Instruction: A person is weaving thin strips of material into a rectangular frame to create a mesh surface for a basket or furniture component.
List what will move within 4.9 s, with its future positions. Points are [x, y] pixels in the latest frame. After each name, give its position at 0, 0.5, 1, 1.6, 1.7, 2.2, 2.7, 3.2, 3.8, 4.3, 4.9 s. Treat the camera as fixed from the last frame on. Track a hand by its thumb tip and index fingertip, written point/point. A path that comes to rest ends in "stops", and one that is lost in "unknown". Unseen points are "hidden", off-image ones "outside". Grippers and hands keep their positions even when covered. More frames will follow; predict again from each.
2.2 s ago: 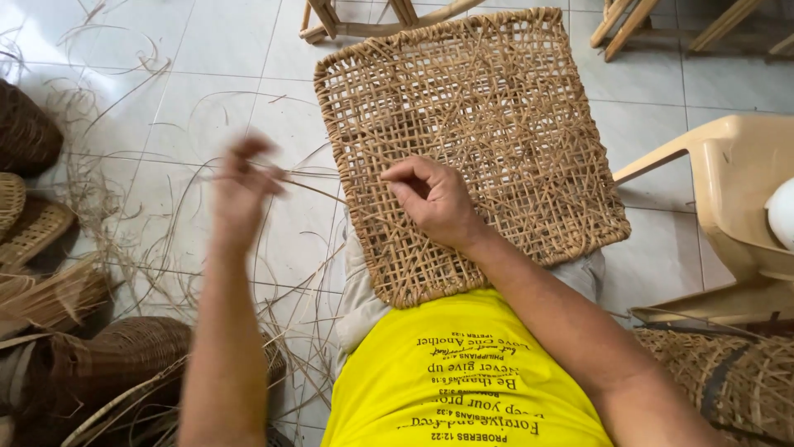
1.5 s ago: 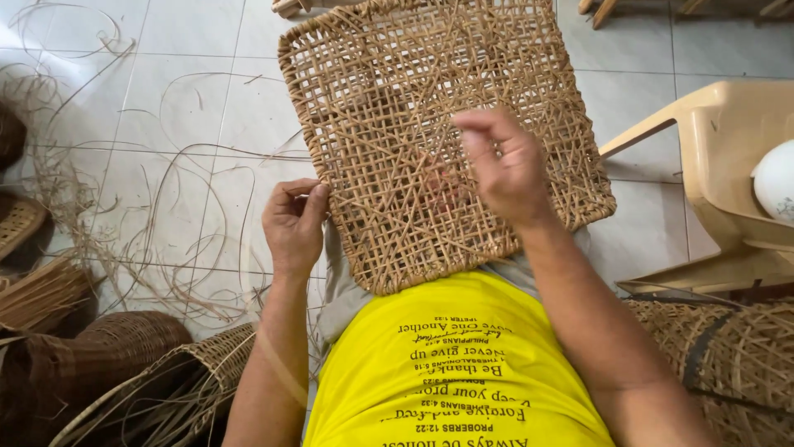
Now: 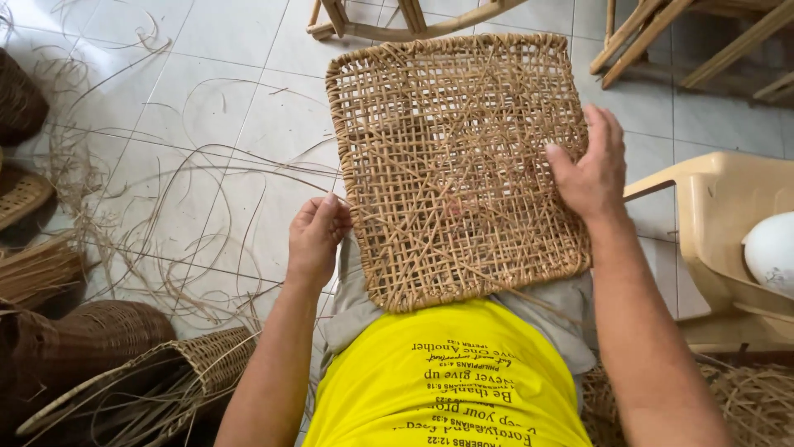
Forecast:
rectangular woven rattan panel: [459, 170] [483, 134] [609, 147] [434, 175] [433, 173] [440, 172] [438, 165] [439, 167] [436, 169] stops
thin rattan weaving strip: [536, 302] hidden hidden hidden hidden hidden [415, 404] [438, 365] [344, 292] [427, 311] [433, 317]
left hand: [333, 197]/[337, 204] [371, 190]/[367, 172] [423, 247]/[428, 233] [425, 284]/[438, 267] [434, 292]/[451, 277] [442, 331]/[440, 311] [446, 358]/[445, 352] [453, 286]/[445, 285] [426, 249]/[422, 248] [387, 297]/[405, 242] [410, 292]/[406, 287]
right hand: [548, 145]/[588, 107] [634, 89]/[636, 86] outside [631, 185]/[545, 163] [631, 206]/[543, 184] [550, 234]/[536, 214] [553, 222]/[547, 188] [550, 222]/[548, 182] [543, 223]/[541, 183] [544, 232]/[534, 198] [548, 228]/[538, 201]

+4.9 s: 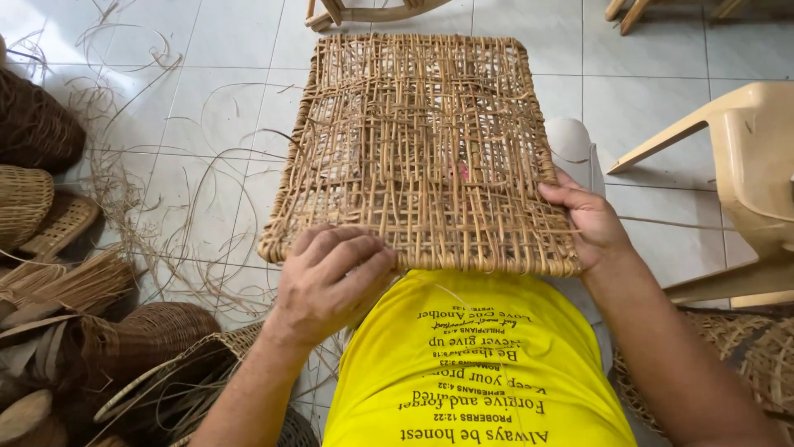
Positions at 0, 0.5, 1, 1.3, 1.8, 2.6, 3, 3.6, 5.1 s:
rectangular woven rattan panel: [419, 147] [421, 142] [422, 138] [411, 135] [406, 134] [400, 123] [402, 131] [404, 136] [403, 139]
thin rattan weaving strip: [437, 288] [461, 333] [417, 252] [389, 255] [409, 236] [422, 232] [431, 198] [449, 170] [490, 183]
left hand: [394, 263]/[391, 258] [421, 280]/[417, 277] [412, 240]/[410, 236] [409, 233]/[408, 233] [405, 228]/[405, 222] [414, 208]/[417, 207] [403, 237]/[406, 228] [410, 247]/[419, 218] [427, 262]/[407, 246]
right hand: [546, 189]/[536, 162] [535, 196]/[537, 156] [532, 177]/[539, 127] [521, 192]/[541, 138] [427, 214]/[413, 200] [417, 237]/[429, 227] [424, 213]/[430, 215] [437, 188]/[440, 193] [484, 185]/[505, 150]

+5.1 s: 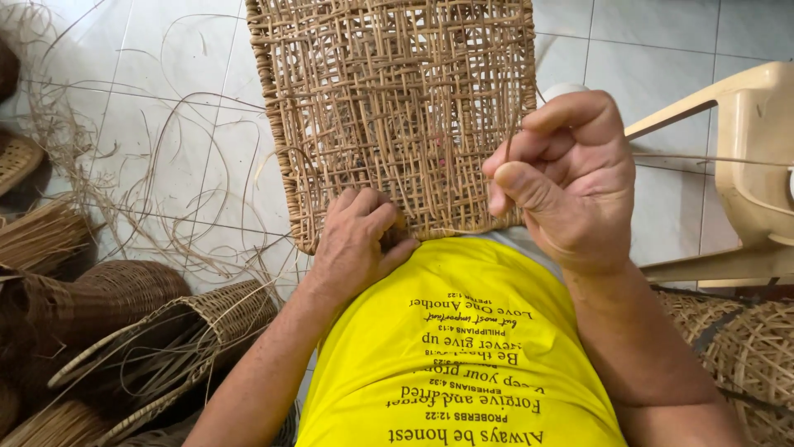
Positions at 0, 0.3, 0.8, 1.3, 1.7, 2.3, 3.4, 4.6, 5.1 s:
thin rattan weaving strip: [509, 168] [508, 232] [496, 238] [497, 285] [494, 270] [499, 276] [472, 292] [475, 288] [487, 293]
left hand: [416, 243]/[395, 224] [417, 243]/[401, 220] [412, 243]/[405, 218] [404, 252]/[412, 222] [402, 249]/[407, 225] [401, 244]/[398, 227] [397, 228]/[398, 216] [407, 204]/[406, 196] [367, 204]/[369, 195]
right hand: [500, 170]/[531, 127] [525, 198]/[519, 165] [470, 188]/[481, 167] [458, 248]/[447, 246] [453, 228]/[443, 229] [462, 231]/[451, 234] [435, 263]/[424, 260] [436, 258]/[423, 255] [438, 258]/[425, 252]

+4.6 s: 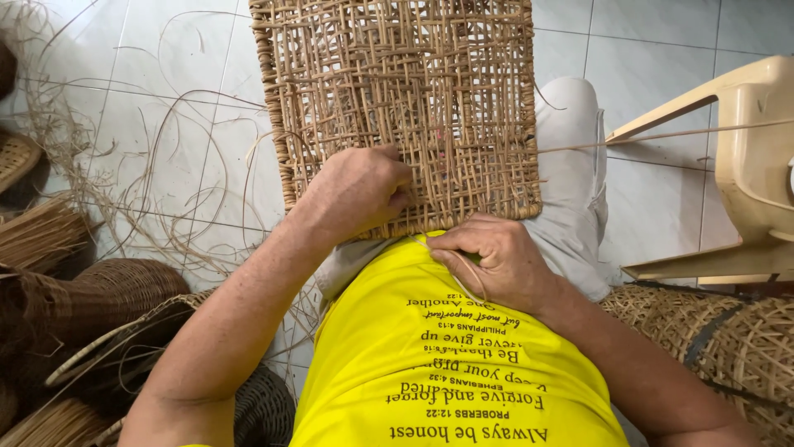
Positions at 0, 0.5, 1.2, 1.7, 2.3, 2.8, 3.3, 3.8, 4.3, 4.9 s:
rectangular woven rattan panel: [399, 87] [395, 89] [399, 89] [397, 88] [400, 87] [403, 87] [399, 85] [441, 68] [462, 63] [458, 65]
thin rattan weaving strip: [474, 279] [486, 283] [488, 287] [483, 284] [476, 284] [471, 280] [478, 282] [526, 288] [535, 310] [533, 306]
left hand: [405, 197]/[404, 189] [366, 196]/[368, 186] [388, 232]/[384, 203] [381, 229]/[396, 213] [387, 238]/[404, 207] [393, 219]/[398, 196] [399, 251]/[403, 203] [404, 236]/[414, 154] [466, 247]/[458, 208] [457, 237]/[468, 196]
right hand: [435, 249]/[422, 247] [437, 249]/[424, 244] [447, 250]/[434, 242] [440, 257]/[430, 251] [433, 257]/[424, 255] [429, 250]/[422, 252] [432, 247]/[416, 245] [469, 243]/[455, 229] [493, 257]/[478, 240] [497, 254]/[491, 242]

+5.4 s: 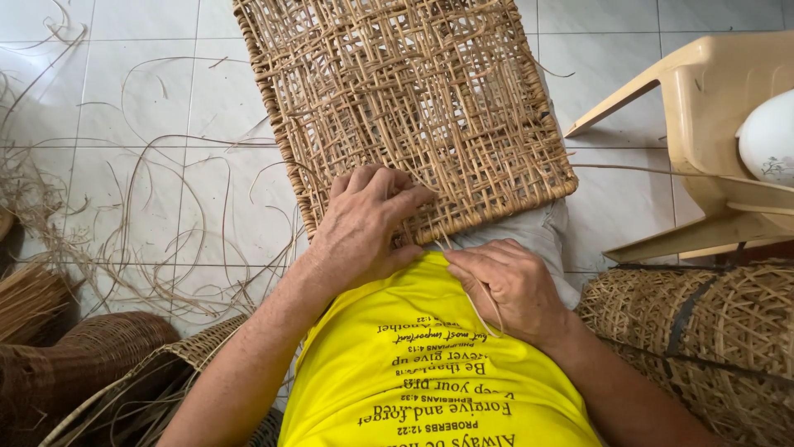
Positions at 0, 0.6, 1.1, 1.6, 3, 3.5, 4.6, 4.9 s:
thin rattan weaving strip: [491, 310] [490, 308] [442, 233] [421, 197] [414, 153] [403, 164] [426, 112] [423, 126]
left hand: [418, 254]/[427, 198] [429, 216]/[429, 201] [376, 76]/[382, 81] [420, 28]/[393, 64] [431, 243]/[405, 220] [432, 245]/[404, 223] [417, 200]/[413, 181] [415, 196]/[419, 173]
right hand: [452, 265]/[444, 256] [447, 256]/[433, 246] [460, 227]/[438, 215] [455, 196]/[445, 194] [409, 137]/[434, 157] [399, 149]/[418, 168] [414, 132]/[414, 129] [414, 138]/[422, 132]

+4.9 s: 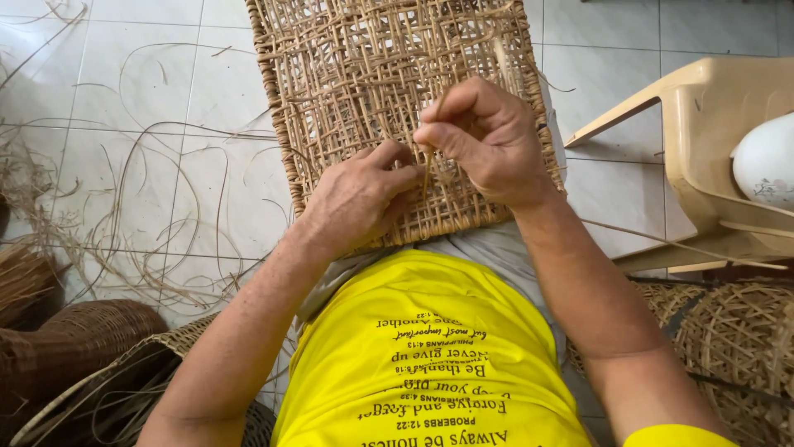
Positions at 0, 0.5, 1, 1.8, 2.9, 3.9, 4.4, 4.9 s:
thin rattan weaving strip: [434, 122] [477, 115] [459, 108] [467, 183] [457, 183] [438, 240] [451, 219] [440, 217]
left hand: [419, 194]/[424, 171] [394, 148]/[390, 154] [409, 209]/[406, 193] [420, 208]/[408, 201] [418, 211]/[410, 175] [421, 216]/[416, 183] stops
right hand: [424, 133]/[432, 127] [466, 117]/[503, 91] [460, 96]/[456, 89] [456, 158]/[451, 147] [451, 170]/[441, 164] [448, 206]/[433, 204] [451, 190]/[435, 190] [445, 188]/[426, 191]

